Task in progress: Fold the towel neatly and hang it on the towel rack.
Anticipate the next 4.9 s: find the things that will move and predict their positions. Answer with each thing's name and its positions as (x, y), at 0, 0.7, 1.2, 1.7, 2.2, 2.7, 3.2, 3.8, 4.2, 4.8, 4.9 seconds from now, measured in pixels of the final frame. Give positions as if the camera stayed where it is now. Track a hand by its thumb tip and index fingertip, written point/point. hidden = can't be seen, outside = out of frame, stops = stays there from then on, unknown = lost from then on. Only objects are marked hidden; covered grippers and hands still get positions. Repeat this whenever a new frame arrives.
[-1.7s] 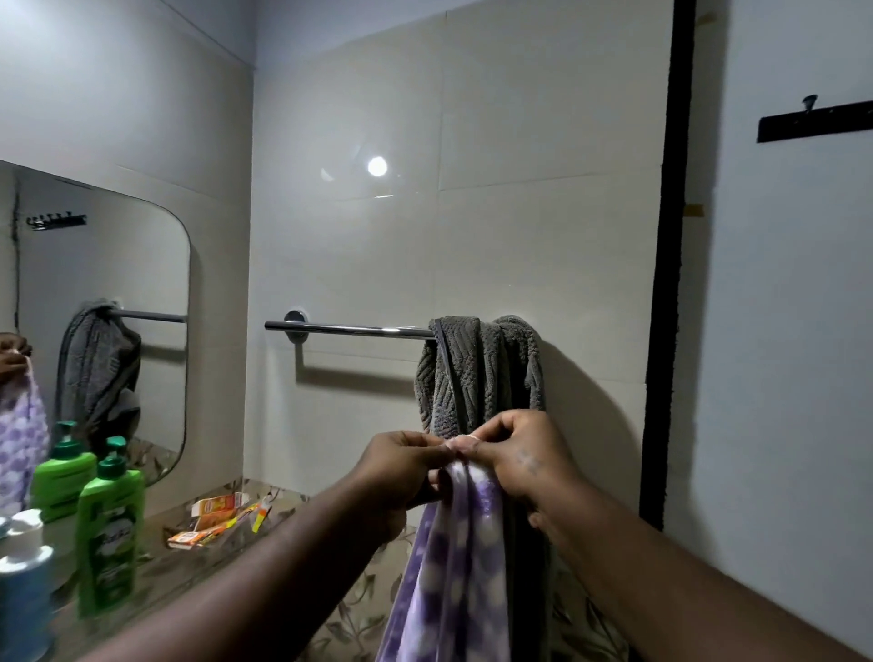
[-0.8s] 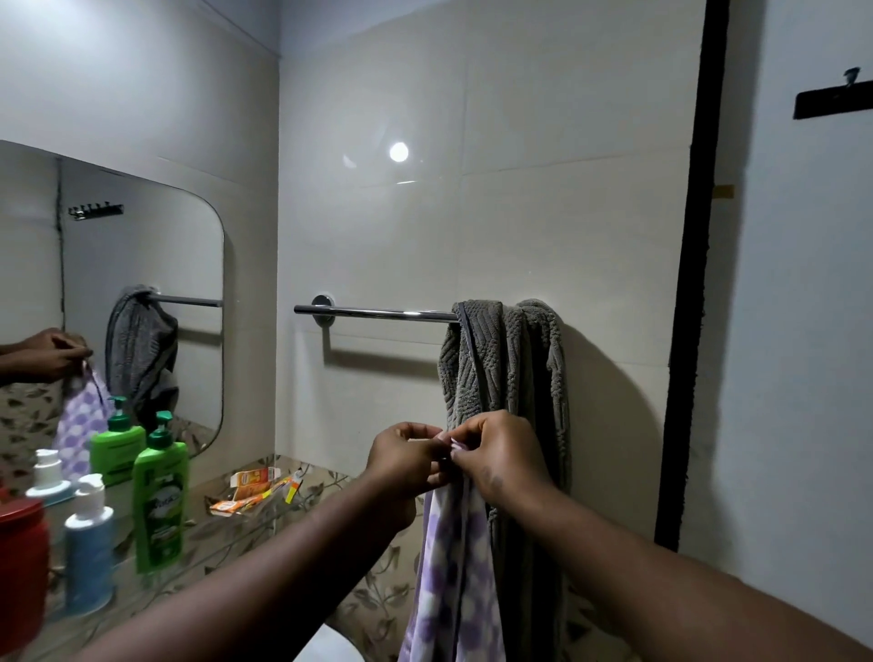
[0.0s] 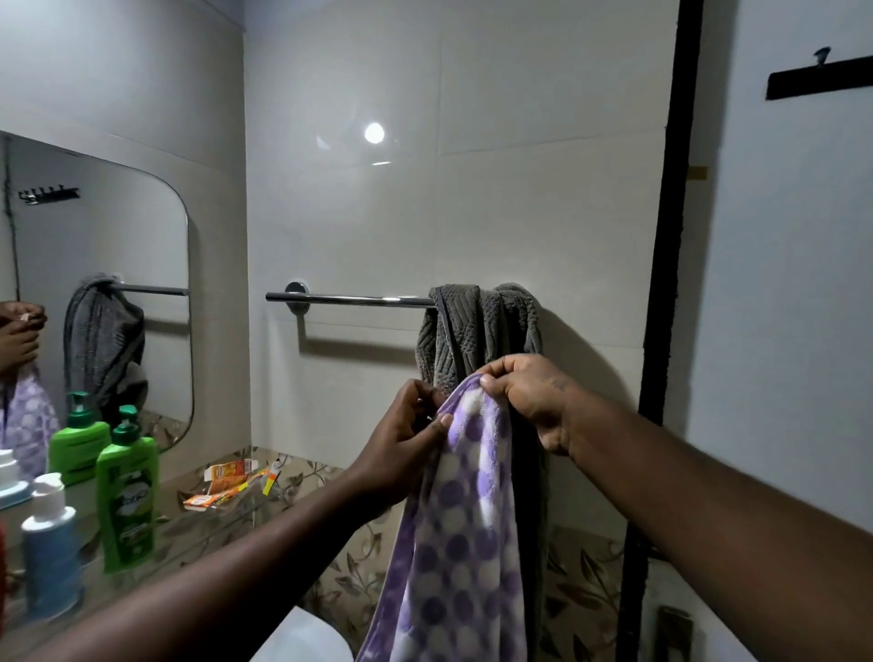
purple and white polka-dot towel: (457, 539) (493, 536) (479, 530) (479, 538) (496, 536) (485, 535) (493, 541) (509, 545) (498, 556) (517, 543) (517, 543)
left hand: (452, 415)/(446, 409) (448, 493)/(473, 469) (474, 381)/(477, 387) (465, 436)/(488, 445) (459, 456)/(471, 450) (464, 443)/(461, 453) (462, 461)/(466, 457) (444, 457)/(444, 454) (466, 452)/(459, 447) (478, 451)/(472, 447) (472, 460)/(475, 451)
right hand: (483, 385)/(473, 387) (493, 343)/(489, 342) (487, 356)/(477, 354) (486, 368)/(480, 362) (505, 371)/(495, 366) (532, 384)/(520, 391) (498, 391)/(490, 403) (486, 411)/(497, 408) (497, 427)/(513, 417) (505, 414)/(491, 399) (505, 411)/(490, 397)

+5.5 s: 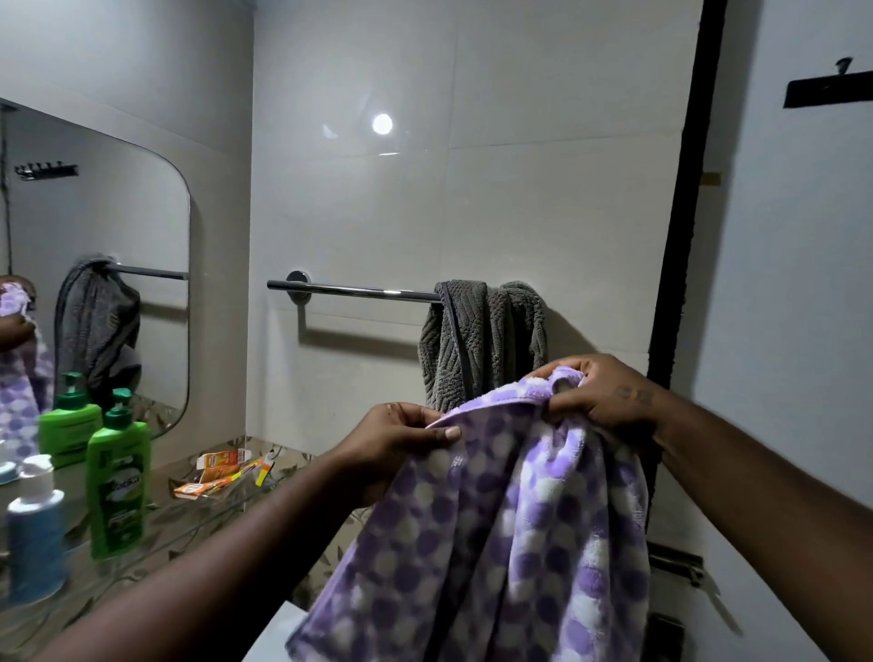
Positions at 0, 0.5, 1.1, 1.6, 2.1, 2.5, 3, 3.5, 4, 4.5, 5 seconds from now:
purple and white polka-dot towel: (498, 535) (503, 533) (483, 560) (461, 566) (464, 551) (482, 528) (463, 535) (474, 539) (465, 552) (465, 555) (492, 528)
left hand: (459, 443)/(461, 440) (421, 416)/(427, 442) (490, 423)/(472, 407) (495, 419)/(466, 428) (470, 414)/(454, 403) (401, 408)/(370, 431) (406, 366)/(411, 402) (471, 393)/(476, 409) (469, 400)/(473, 420) (456, 433)/(480, 436) (515, 403)/(490, 396)
right hand: (553, 417)/(529, 391) (576, 395)/(575, 382) (483, 451)/(481, 449) (476, 451)/(474, 444) (476, 447)/(462, 441) (524, 412)/(525, 414) (499, 376)/(525, 388) (466, 370)/(475, 384) (471, 403)/(471, 397) (467, 437)/(467, 392) (515, 400)/(522, 369)

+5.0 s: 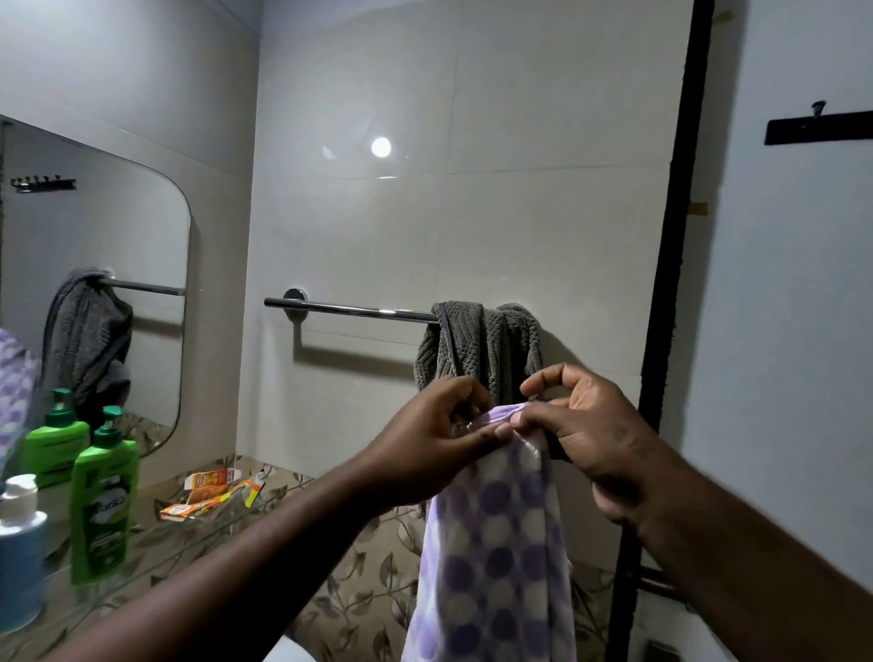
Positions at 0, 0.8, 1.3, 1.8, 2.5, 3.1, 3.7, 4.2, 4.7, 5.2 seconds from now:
purple and white polka-dot towel: (491, 553) (488, 510) (509, 488) (506, 493) (469, 505) (492, 545) (554, 513) (416, 446) (318, 378) (323, 390)
left hand: (514, 427)/(489, 419) (468, 443)/(441, 416) (404, 477)/(378, 482) (365, 417)/(347, 431) (380, 343)/(345, 352) (517, 380)/(500, 407) (543, 384)/(497, 309) (382, 284)/(376, 293) (333, 264)/(315, 243) (351, 296)/(347, 296)
right hand: (513, 423)/(520, 392) (559, 342)/(572, 324) (608, 319)/(624, 307) (626, 339)/(649, 329) (637, 396)/(669, 386) (521, 386)/(513, 378) (575, 381)/(576, 351) (466, 301)/(480, 279) (397, 237)/(409, 222) (407, 262)/(401, 247)

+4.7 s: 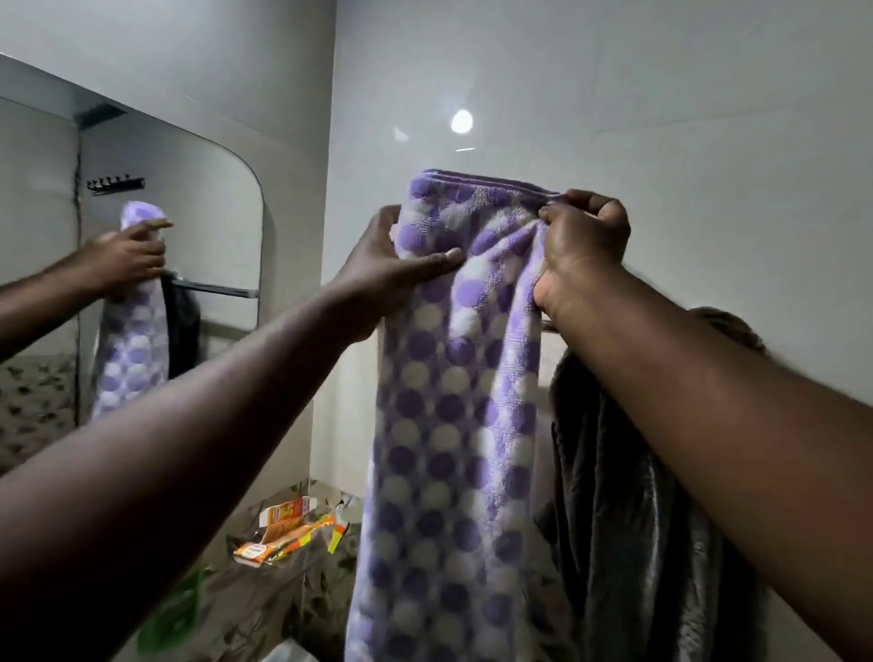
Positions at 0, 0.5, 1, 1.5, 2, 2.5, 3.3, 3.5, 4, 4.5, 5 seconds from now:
purple and white polka-dot towel: (453, 423) (445, 430) (433, 428) (445, 430) (438, 424) (446, 439) (443, 449) stops
gray textured towel: (641, 519) (641, 519) (641, 519) (641, 519) (641, 519) (641, 519) (659, 496) (644, 508) (673, 521) (731, 561) (737, 582)
left hand: (461, 257)/(428, 229) (467, 299)/(458, 299) (446, 301)/(455, 302) (471, 290)/(479, 327) (466, 292)/(471, 309) (451, 270)/(435, 303) (588, 344)/(562, 320) (659, 365)/(657, 297) (723, 387)/(720, 350) (836, 467)/(807, 441) outside/(830, 609)
right hand: (545, 216)/(565, 193) (538, 253)/(532, 232) (416, 275)/(456, 296) (429, 268)/(436, 328) (432, 301)/(439, 336) (420, 297)/(462, 312) (627, 361)/(663, 322) (665, 377)/(672, 332) (809, 419)/(755, 346) outside outside

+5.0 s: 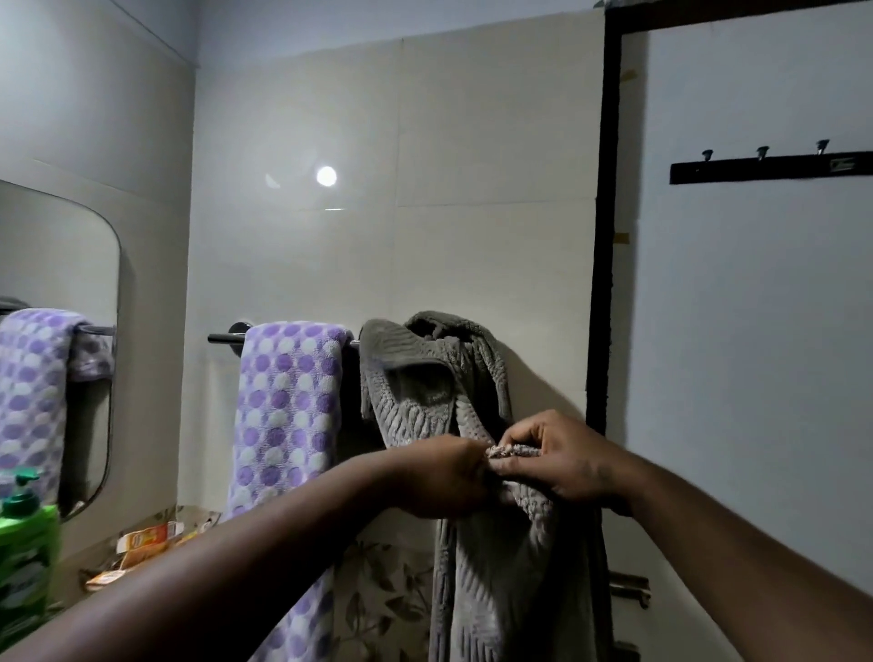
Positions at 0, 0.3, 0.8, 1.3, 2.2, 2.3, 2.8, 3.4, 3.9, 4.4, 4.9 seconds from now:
gray textured towel: (484, 505) (460, 555) (494, 507) (544, 542) (523, 519) (522, 518) (536, 534) (528, 516) (520, 526) (483, 534) (460, 527)
left hand: (507, 499)/(475, 490) (513, 549)/(508, 559) (586, 610)/(583, 627) (496, 440)/(489, 447) (345, 436)/(350, 442) (347, 418)/(365, 420) (438, 431)/(425, 425) (463, 394)/(470, 386) (507, 374)/(510, 387) (508, 355)/(477, 358) (469, 350)/(460, 365)
right hand: (489, 464)/(502, 473) (502, 483)/(500, 490) (580, 497)/(590, 504) (585, 400)/(568, 409) (618, 375)/(615, 373) (616, 376)/(616, 378) (596, 365)/(597, 368) (573, 382)/(571, 384) (522, 399)/(533, 396) (534, 417)/(529, 430) (516, 433)/(507, 450)

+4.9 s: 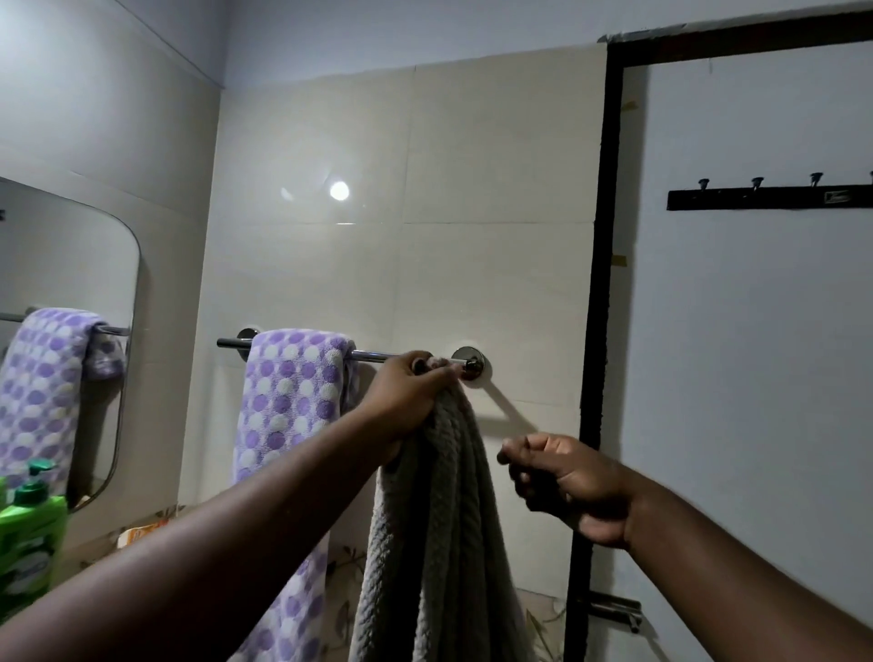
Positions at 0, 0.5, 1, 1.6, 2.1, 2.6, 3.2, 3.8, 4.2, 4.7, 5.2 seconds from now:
gray textured towel: (439, 532) (435, 535) (430, 547) (433, 541) (447, 529) (449, 535) (446, 541) (450, 540) (451, 551) (443, 550) (438, 554)
left hand: (463, 364)/(453, 379) (466, 378)/(479, 381) (491, 433)/(466, 424) (479, 421)/(465, 403) (453, 367)/(436, 382) (465, 396)/(478, 394) (475, 394)/(468, 407) (483, 419)/(468, 400) (505, 446)/(503, 427) (500, 453)/(498, 424) (496, 465)/(501, 426)
right hand: (503, 447)/(495, 464) (488, 444)/(487, 439) (465, 426)/(466, 419) (490, 446)/(484, 454) (495, 446)/(490, 456) (489, 413)/(478, 408) (482, 414)/(481, 421) (488, 398)/(468, 401) (475, 414)/(490, 412) (480, 424)/(482, 423) (483, 438)/(484, 431)

